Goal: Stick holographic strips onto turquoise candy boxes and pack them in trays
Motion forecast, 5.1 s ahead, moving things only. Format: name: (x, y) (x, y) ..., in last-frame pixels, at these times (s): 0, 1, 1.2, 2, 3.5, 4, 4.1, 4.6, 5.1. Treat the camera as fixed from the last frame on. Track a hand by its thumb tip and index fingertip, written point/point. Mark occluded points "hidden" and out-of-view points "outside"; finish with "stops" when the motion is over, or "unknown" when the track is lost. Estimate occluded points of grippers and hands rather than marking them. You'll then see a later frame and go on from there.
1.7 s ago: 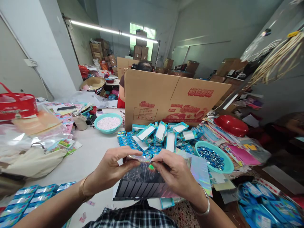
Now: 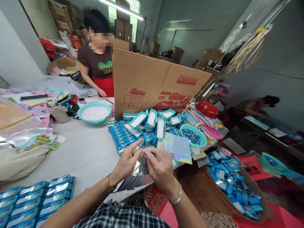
clear sheet of holographic stickers: (135, 177) (129, 188) (134, 177) (118, 186) (119, 166) stops
holographic strip: hidden hidden (132, 162) (120, 155) (121, 147) stops
left hand: (144, 149)/(144, 140) (140, 153)/(142, 147) (133, 151)/(135, 151) (114, 156)/(119, 157) (113, 150)/(116, 155) (116, 156)/(116, 163) (116, 156)/(116, 162) stops
right hand: (147, 157)/(144, 151) (143, 163)/(139, 158) (138, 174)/(131, 173) (122, 150)/(124, 153) (119, 156)/(118, 151) (119, 160)/(116, 159) (119, 160)/(116, 158) stops

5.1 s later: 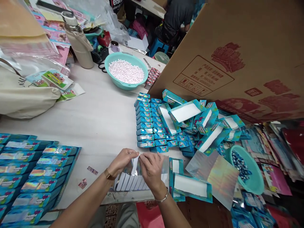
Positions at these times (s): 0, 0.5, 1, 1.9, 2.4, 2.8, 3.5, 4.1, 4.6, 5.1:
clear sheet of holographic stickers: (138, 175) (139, 175) (135, 169) (135, 161) (135, 166) (128, 177) (139, 174) (139, 171) (134, 162) (138, 152)
holographic strip: (135, 165) (136, 163) (138, 153) (143, 130) (144, 131) (145, 130) (145, 130) (145, 130) hidden hidden
holographic strip: hidden hidden hidden hidden hidden hidden hidden (134, 148) (137, 136) (143, 124)
left hand: (141, 152)/(135, 159) (142, 152)/(136, 157) (135, 144)/(136, 144) (140, 129)/(138, 136) (138, 130)/(137, 137) (130, 142)/(132, 148) (135, 149)/(132, 158) (134, 143)/(131, 153) (129, 134)/(134, 134) (139, 124)/(138, 130)
right hand: (144, 160)/(139, 157) (145, 158)/(140, 156) (147, 151)/(146, 155) (149, 128)/(148, 131) (151, 131)/(151, 128) (132, 151)/(135, 142) (138, 153)/(136, 152) (138, 150)/(135, 151) (145, 130)/(145, 134) (150, 123)/(149, 125)

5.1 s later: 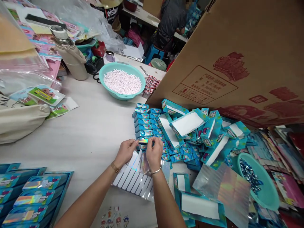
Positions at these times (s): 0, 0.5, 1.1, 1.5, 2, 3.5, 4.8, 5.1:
clear sheet of holographic stickers: (139, 176) (138, 171) (141, 188) (144, 198) (147, 199) (145, 212) (138, 187) (138, 187)
holographic strip: hidden hidden hidden hidden (138, 186) (141, 212) (142, 134) (141, 133)
left hand: (139, 141)/(138, 148) (141, 140)/(138, 147) (131, 159)/(133, 161) (137, 178)/(135, 166) (143, 192)/(145, 187) (148, 194)/(138, 205) (137, 135)/(138, 141) (136, 133)/(138, 137)
right hand: (151, 139)/(150, 141) (150, 137)/(150, 137) (133, 170)/(135, 159) (139, 178)/(136, 172) (143, 189)/(140, 183) (151, 227)/(144, 224) (151, 131)/(150, 136) (149, 129)/(148, 133)

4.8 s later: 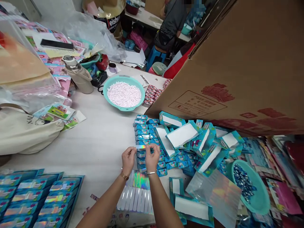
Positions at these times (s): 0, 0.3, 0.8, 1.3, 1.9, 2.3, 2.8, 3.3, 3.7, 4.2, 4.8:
clear sheet of holographic stickers: (136, 192) (136, 192) (136, 192) (139, 196) outside outside outside outside (119, 211) (126, 178) (132, 176)
holographic strip: hidden hidden hidden hidden hidden hidden (144, 227) (138, 200) (137, 155) (139, 140) (140, 138)
left hand: (136, 148)/(137, 152) (136, 145)/(137, 147) (137, 143)/(138, 147) (135, 169)/(133, 165) (140, 215)/(138, 207) outside outside (141, 196)/(142, 193) (128, 162)/(133, 162) (135, 138)/(132, 145) (136, 136)/(136, 142)
right hand: (148, 145)/(148, 148) (147, 141)/(147, 144) (147, 140)/(148, 142) (165, 170)/(168, 167) (165, 219)/(163, 215) outside outside/(151, 226) (151, 211)/(145, 209) (147, 155)/(146, 159) (143, 137)/(143, 140) (145, 134)/(145, 137)

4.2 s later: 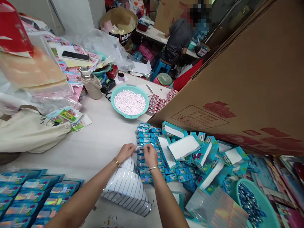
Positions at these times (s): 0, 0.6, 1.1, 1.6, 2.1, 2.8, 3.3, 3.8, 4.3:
clear sheet of holographic stickers: (126, 187) (132, 185) (134, 185) (128, 201) outside outside (126, 211) (124, 180) (128, 168)
holographic strip: hidden hidden hidden hidden hidden (139, 226) (140, 183) (140, 151) (142, 139)
left hand: (137, 146)/(134, 153) (138, 144)/(137, 150) (139, 144)/(138, 149) (136, 149)/(136, 157) (138, 199)/(141, 187) (143, 215)/(135, 217) (132, 178)/(136, 169) (139, 150)/(135, 156) (140, 138)/(136, 143)
right hand: (145, 146)/(145, 149) (147, 143)/(146, 146) (147, 144)/(147, 144) (147, 153)/(146, 150) (139, 201)/(141, 187) (148, 219)/(141, 209) (148, 183)/(144, 185) (145, 147)/(145, 150) (148, 138)/(147, 140)

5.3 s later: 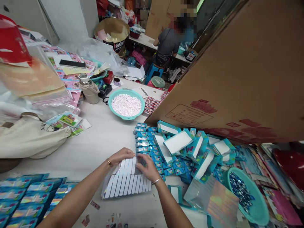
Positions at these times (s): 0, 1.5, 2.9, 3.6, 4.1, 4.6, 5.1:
clear sheet of holographic stickers: (126, 179) (133, 196) (130, 164) (123, 151) (121, 151) (96, 195) (82, 219)
row of turquoise candy boxes: (142, 146) (142, 146) (142, 146) (143, 150) (139, 156) (119, 199) (118, 222)
holographic strip: (134, 165) (145, 166) (141, 134) hidden hidden hidden hidden
left hand: (135, 155)/(134, 160) (136, 164)/(141, 161) (138, 134)/(136, 140) (146, 129)/(141, 124) (142, 136)/(140, 129) (123, 171)/(122, 157) (125, 189)/(115, 180)
right hand: (138, 163)/(138, 156) (154, 164)/(151, 167) (146, 133)/(145, 131) (152, 176)/(146, 179) unknown

